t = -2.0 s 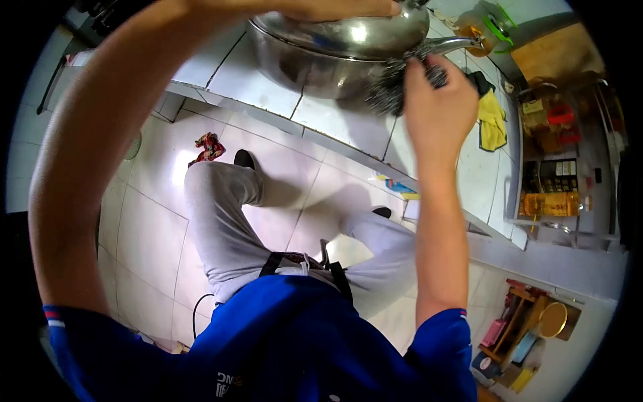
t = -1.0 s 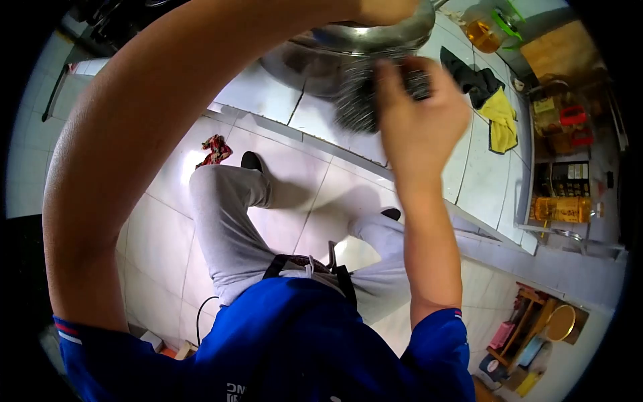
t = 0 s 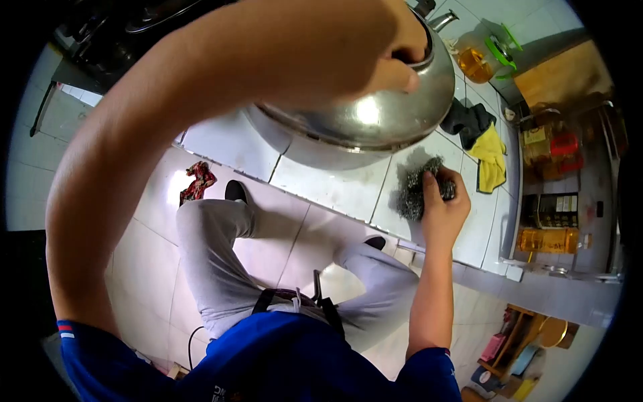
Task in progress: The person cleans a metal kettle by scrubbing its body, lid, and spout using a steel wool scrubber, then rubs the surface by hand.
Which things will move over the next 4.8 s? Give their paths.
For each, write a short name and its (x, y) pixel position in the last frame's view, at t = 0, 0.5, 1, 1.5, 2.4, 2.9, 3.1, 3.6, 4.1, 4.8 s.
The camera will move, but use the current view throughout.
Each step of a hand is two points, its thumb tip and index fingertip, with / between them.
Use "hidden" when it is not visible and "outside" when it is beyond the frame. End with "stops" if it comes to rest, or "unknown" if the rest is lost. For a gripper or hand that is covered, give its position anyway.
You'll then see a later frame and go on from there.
stainless steel kettle: (360, 95) (347, 129) (324, 120) (370, 123) (376, 123) (378, 125) (379, 127) (371, 125) (358, 123) (386, 110)
steel wool scrubber: (422, 188) (418, 186) (419, 186) (418, 186) (418, 186) (417, 186) (418, 185) (419, 186) (424, 196) (431, 165)
left hand: (410, 74)/(388, 61) (352, 77)/(364, 59) (291, 118)/(348, 77) (343, 144)/(404, 73) (368, 118)/(395, 78) (360, 124)/(391, 79) (369, 135)/(397, 83) (348, 141)/(393, 83) (381, 148)/(376, 85) (413, 135)/(377, 82)
right hand: (428, 174)/(435, 173) (425, 172)/(433, 169) (426, 171)/(434, 169) (426, 171)/(434, 168) (425, 171)/(434, 169) (425, 172)/(434, 169) (426, 172)/(435, 169) (426, 172)/(434, 169) (435, 181)/(444, 172) (419, 155)/(451, 144)

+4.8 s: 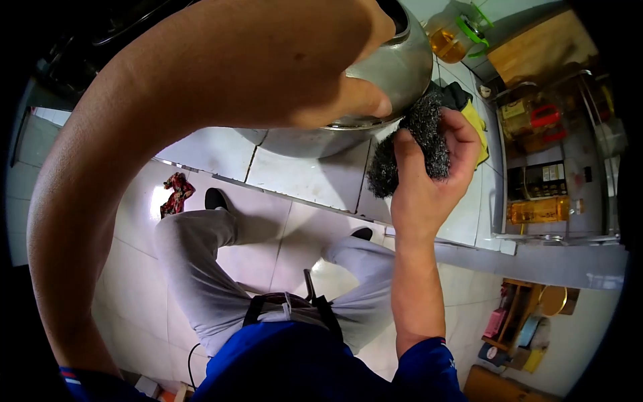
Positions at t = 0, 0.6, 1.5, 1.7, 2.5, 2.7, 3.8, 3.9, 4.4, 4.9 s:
stainless steel kettle: (362, 80) (328, 99) (329, 96) (329, 96) (364, 115) (386, 133) (415, 130) (414, 124) (397, 111) (397, 107)
steel wool scrubber: (414, 143) (399, 159) (383, 153) (372, 153) (387, 170) (377, 196) (417, 128) (379, 180) (413, 123) (375, 154)
left hand: (395, 103)/(349, 53) (387, 96)/(336, 59) (398, 78)/(336, 49) (400, 76)/(335, 46) (397, 131)/(361, 73) (431, 138)/(395, 100) (456, 124)/(410, 99) (447, 117)/(402, 95) (440, 109)/(393, 80) (448, 107)/(402, 80)
right hand: (401, 133)/(433, 118) (385, 155)/(391, 124) (374, 139)/(383, 118) (364, 141)/(372, 122) (391, 168)/(406, 148) (382, 196)/(417, 169) (421, 131)/(423, 117) (394, 161)/(415, 139) (413, 126)/(419, 117) (369, 153)/(413, 133)

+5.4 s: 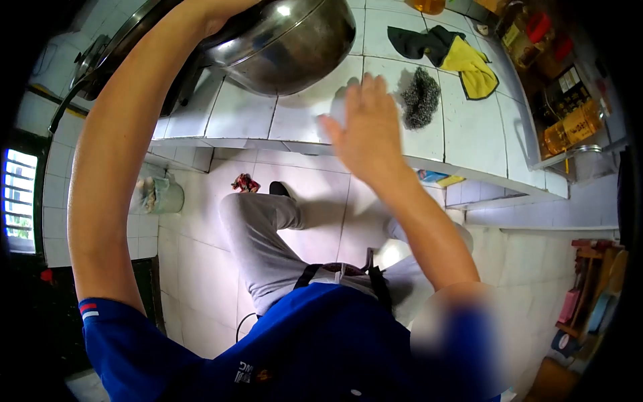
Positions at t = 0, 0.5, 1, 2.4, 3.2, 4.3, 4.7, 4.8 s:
stainless steel kettle: (281, 35) (268, 34) (286, 27) (279, 43) (294, 50) (311, 42) stops
steel wool scrubber: (420, 97) (420, 97) (420, 97) (420, 97) (414, 94) (354, 67) (366, 37) (367, 46)
left hand: outside/(299, 5) outside/(288, 8) outside/(300, 11) (275, 37)/(284, 24) (343, 26)/(320, 23) (305, 50)/(305, 11) stops
right hand: (330, 112)/(356, 77) (277, 130)/(278, 100) (301, 58)/(342, 23) (357, 33)/(357, 28) (397, 95)/(412, 76) (356, 58)/(363, 47) (355, 46)/(359, 41) (352, 54)/(356, 47)

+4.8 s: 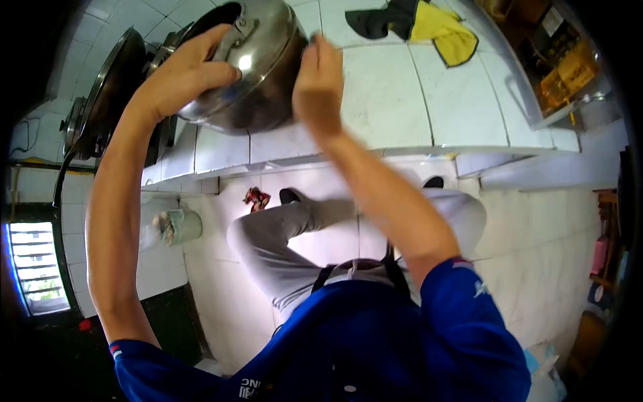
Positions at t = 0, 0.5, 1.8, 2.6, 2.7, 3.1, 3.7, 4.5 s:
stainless steel kettle: (247, 66) (243, 67) (202, 62) (199, 57) (204, 55) (212, 49) (220, 46) (208, 37)
steel wool scrubber: (311, 45) (311, 41) (256, 110) (209, 83) (203, 79) (177, 66) (257, 34) (159, 73)
left hand: (238, 75)/(240, 35) (236, 79)/(229, 35) (214, 155)/(197, 93) (184, 127)/(196, 97) (195, 121)/(201, 98) (203, 113)/(208, 97) (213, 129)/(214, 87) (180, 37)/(199, 60)
right hand: (301, 58)/(306, 48) (310, 46)/(316, 38) (270, 129)/(257, 98) (171, 80)/(153, 63) (189, 43)/(179, 25) (227, 24)/(211, 7) (279, 34)/(273, 3) (219, 76)/(196, 65)

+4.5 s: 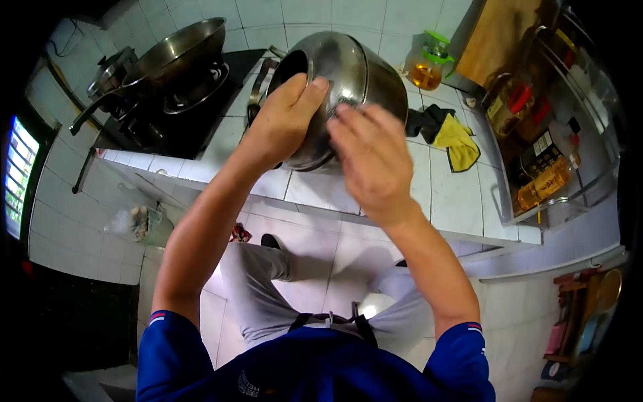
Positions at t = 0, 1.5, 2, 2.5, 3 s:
stainless steel kettle: (337, 95) (338, 101) (342, 107) (341, 110) (346, 109)
steel wool scrubber: (344, 116) (359, 121) (336, 143) (378, 94) (356, 146)
left hand: (321, 81)/(315, 105) (304, 81)/(311, 101) (287, 96)/(299, 105) (295, 95)/(303, 108) (302, 97)/(305, 108)
right hand: (345, 134)/(343, 119) (350, 136)/(368, 99) (329, 155)/(340, 122) (352, 116)/(375, 81) (338, 157)/(354, 126)

